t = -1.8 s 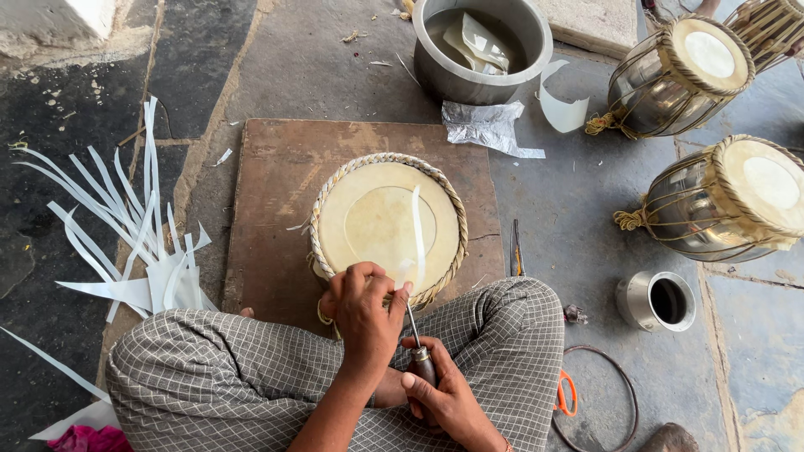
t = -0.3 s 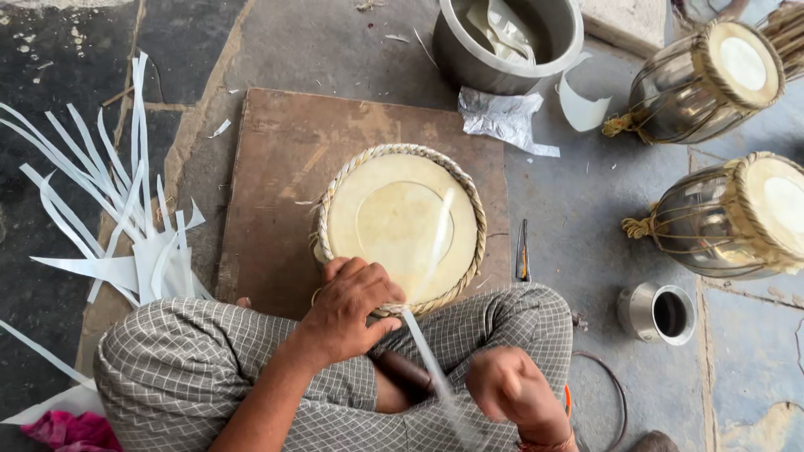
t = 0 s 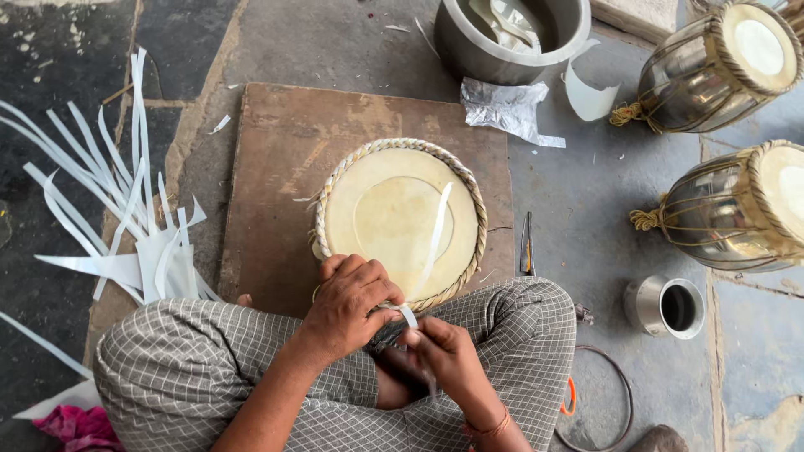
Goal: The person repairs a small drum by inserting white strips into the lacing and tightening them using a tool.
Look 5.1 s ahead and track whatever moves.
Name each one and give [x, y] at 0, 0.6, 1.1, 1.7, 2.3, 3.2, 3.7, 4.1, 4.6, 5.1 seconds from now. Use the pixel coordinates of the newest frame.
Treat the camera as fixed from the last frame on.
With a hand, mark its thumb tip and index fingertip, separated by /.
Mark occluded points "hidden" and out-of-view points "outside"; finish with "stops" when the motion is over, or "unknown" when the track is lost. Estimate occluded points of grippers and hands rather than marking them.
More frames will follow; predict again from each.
small drum with braided rim and cream head: [400, 226] [405, 224] [402, 218] [392, 193] [391, 191] [393, 195] [396, 210] [406, 219] [397, 247] [410, 248]
awl with wooden handle: [400, 365] [483, 328] [612, 270] [460, 197] [489, 222] [497, 320] [467, 358] [436, 358] [414, 356] [420, 354]
white lacing strip: [436, 236] [436, 236] [436, 236] [436, 236] [436, 236] [436, 236] [436, 236] [436, 236] [470, 216] [429, 337]
left hand: [401, 318]/[397, 301] [402, 315]/[401, 297] [410, 315]/[415, 299] [413, 303]/[412, 292] [412, 301]/[411, 289] [412, 303]/[408, 295] [414, 301]/[408, 295] [414, 308]/[415, 293] [426, 263]/[415, 263] [419, 304]/[418, 301]
right hand: [415, 335]/[415, 347] [419, 379]/[420, 359] [653, 268]/[648, 232] [491, 181]/[503, 153] [498, 210]/[538, 204] [515, 358]/[495, 319] [470, 385]/[468, 343] [436, 388]/[441, 346] [438, 354]/[438, 330] [448, 355]/[441, 352]

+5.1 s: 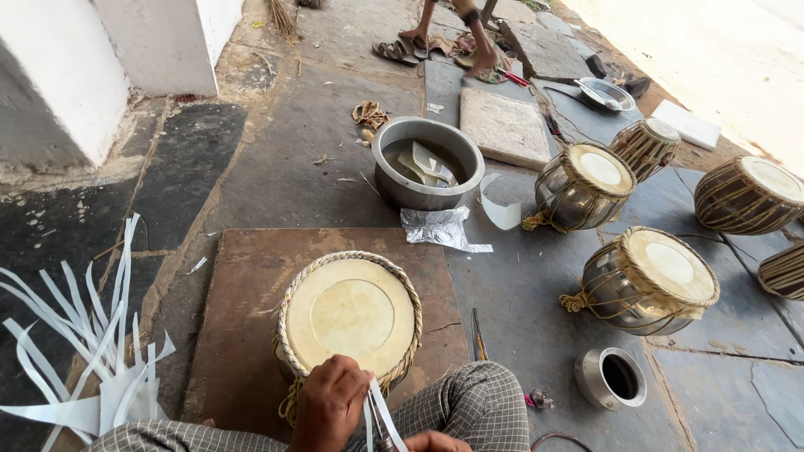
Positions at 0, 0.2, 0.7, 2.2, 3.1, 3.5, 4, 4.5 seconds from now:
awl with wooden handle: [384, 439] [376, 447] outside outside outside outside stops
white lacing strip: [384, 412] [395, 392] [370, 395] [366, 357] [369, 353] [367, 359] [388, 444] [409, 369]
left hand: [371, 381]/[370, 377] [373, 396]/[363, 383] [399, 435]/[392, 437] [358, 367]/[344, 379] [361, 386]/[352, 380] [352, 405]/[353, 382] [357, 393]/[351, 380] [354, 390]/[347, 380]
right hand: [413, 436]/[407, 437] [427, 431]/[422, 436] [405, 442]/[408, 438] outside/[384, 434] outside [371, 421]/[377, 416] [434, 384]/[427, 396] [383, 405]/[376, 424]

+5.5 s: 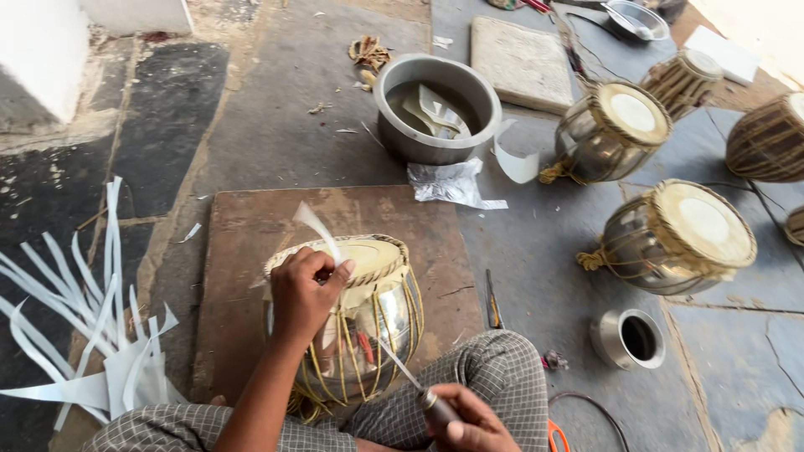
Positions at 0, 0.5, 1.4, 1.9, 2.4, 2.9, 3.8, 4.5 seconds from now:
small drum with braided rim and cream head: [345, 314] [345, 304] [344, 299] [343, 302] [344, 297] [347, 300] [352, 306] [350, 306]
awl with wooden handle: [433, 402] [417, 335] [433, 317] [437, 323] [423, 323] [397, 332] [383, 370] [395, 394]
white lacing strip: [320, 231] [326, 204] [330, 274] stops
white lacing strip: [384, 393] [384, 393] [384, 393] [384, 393] [384, 393] [384, 393] [384, 393] [390, 338]
left hand: [352, 264]/[332, 272] [361, 253]/[349, 263] [387, 281]/[358, 264] [387, 283]/[363, 267] [386, 282]/[361, 268] [380, 283]/[360, 273] [369, 322]/[365, 316] [375, 323]/[372, 314]
right hand: [447, 422]/[429, 393] [419, 352]/[423, 316] [435, 333]/[431, 304] [443, 330]/[433, 305] [423, 340]/[419, 309] [415, 333]/[386, 321] [385, 389]/[391, 356] [400, 352]/[388, 358]

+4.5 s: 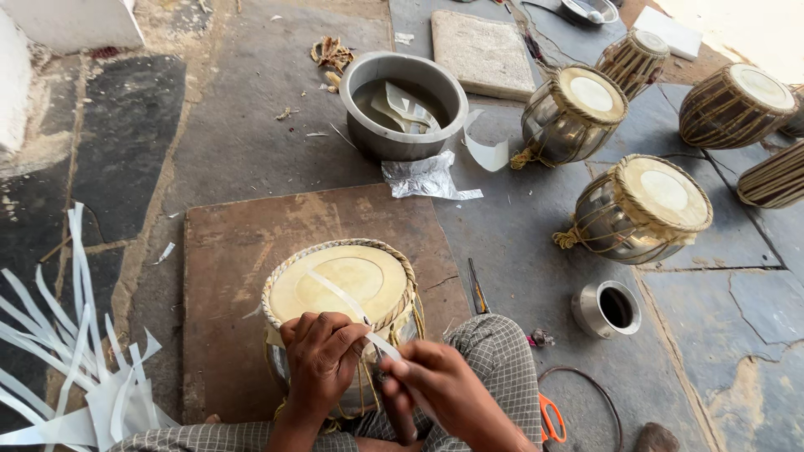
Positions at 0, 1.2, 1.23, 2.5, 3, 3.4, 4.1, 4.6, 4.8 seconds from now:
awl with wooden handle: [397, 404] [391, 407] [391, 407] [382, 400] [397, 368] [401, 392] [410, 445] [410, 445] [405, 450]
white lacing strip: [387, 349] [343, 314] [343, 315] [343, 314] [351, 309] [370, 308] [389, 360] [397, 399] [406, 379]
left hand: [370, 335]/[366, 327] [377, 326]/[372, 316] [376, 326]/[371, 317] [373, 317]/[361, 316] [375, 322]/[369, 313] [367, 327]/[375, 310] [372, 333]/[366, 320] [376, 330]/[367, 324] [381, 330]/[368, 316]
right hand: [398, 362]/[386, 368] [380, 323]/[389, 291] [381, 323]/[391, 291] [366, 418]/[386, 375] [402, 416]/[399, 377] outside/[379, 442] [405, 372]/[420, 357] [383, 383]/[403, 382] outside/[401, 434]

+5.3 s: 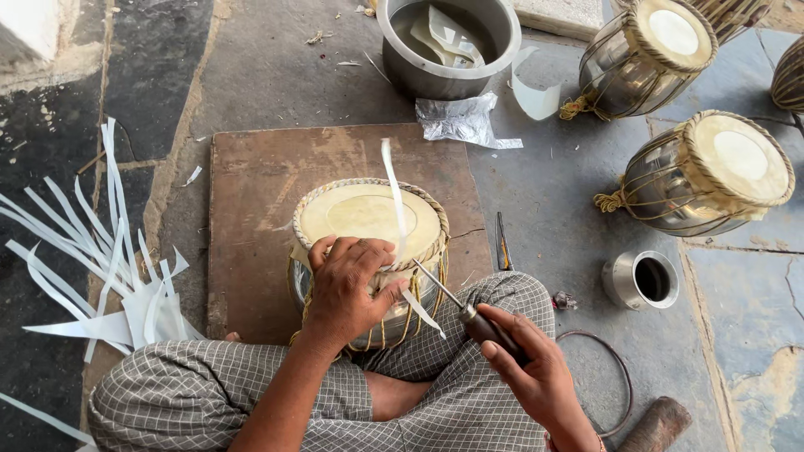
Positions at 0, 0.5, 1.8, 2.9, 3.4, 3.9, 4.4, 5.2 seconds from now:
small drum with braided rim and cream head: [371, 257] [367, 257] [363, 261] [354, 263] [361, 261] stops
awl with wooden handle: [479, 324] [478, 327] [425, 349] [421, 374] [421, 374] [422, 368] [414, 352] [402, 379]
white lacing strip: [396, 195] [396, 195] [396, 195] [411, 304] [367, 292] [364, 285] [367, 275] [383, 285]
left hand: [404, 283]/[390, 257] [418, 289]/[389, 254] [411, 292]/[383, 277] [382, 292]/[370, 288] [395, 306]/[388, 289] [388, 295]/[382, 290] [387, 287]/[377, 285] [402, 304]/[394, 291]
right hand: [486, 345]/[481, 312] [478, 354]/[472, 318] [437, 344]/[412, 327] [427, 324]/[424, 319] [400, 311]/[390, 295] [410, 337]/[422, 315] [400, 367]/[400, 351] [456, 414]/[442, 383]

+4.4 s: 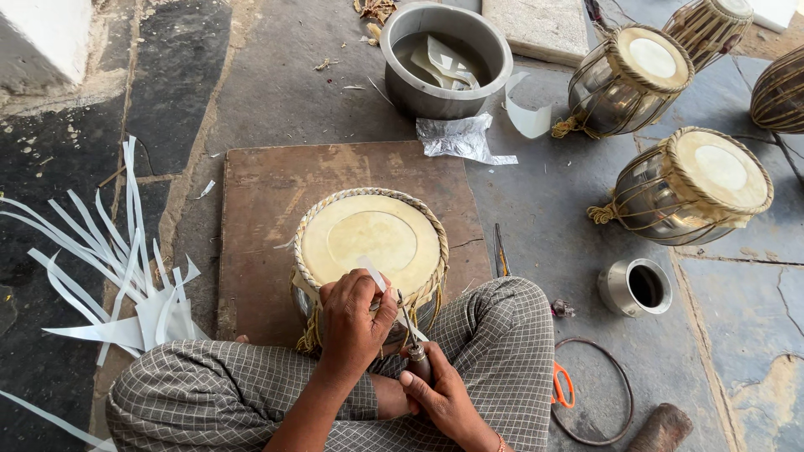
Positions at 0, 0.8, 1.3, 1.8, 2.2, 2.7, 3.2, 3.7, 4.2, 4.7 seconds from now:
small drum with braided rim and cream head: [369, 264] [371, 264] [372, 252] [375, 250] [368, 251] [368, 241] [369, 232] [375, 256] [378, 265] [384, 263]
awl with wooden handle: [417, 358] [406, 384] [398, 402] [407, 401] [407, 401] [407, 401] [407, 401] [407, 401] [407, 401] [427, 407]
white lacing strip: [376, 276] [392, 287] [389, 280] [406, 328] [439, 312] [420, 297] [414, 296] [422, 331] [400, 335] [393, 385]
white lacing strip: [416, 331] [416, 331] [416, 331] [416, 331] [416, 331] [416, 331] [409, 301] [429, 319] stops
left hand: [393, 291]/[383, 289] [407, 308]/[400, 295] [401, 308]/[398, 297] [397, 300]/[400, 294] [400, 301]/[389, 294] [398, 299]/[390, 277] [402, 292]/[398, 285] [400, 311]/[391, 301] [399, 316]/[391, 306] [393, 329]/[376, 333]
right hand: [404, 371]/[404, 356] [459, 418]/[445, 388] [410, 391]/[403, 383] [412, 351]/[427, 356] [454, 319]/[452, 334] [416, 310]/[423, 294] [422, 311]/[429, 308] [422, 328]/[433, 313] [401, 363]/[410, 357] [443, 426]/[434, 392]

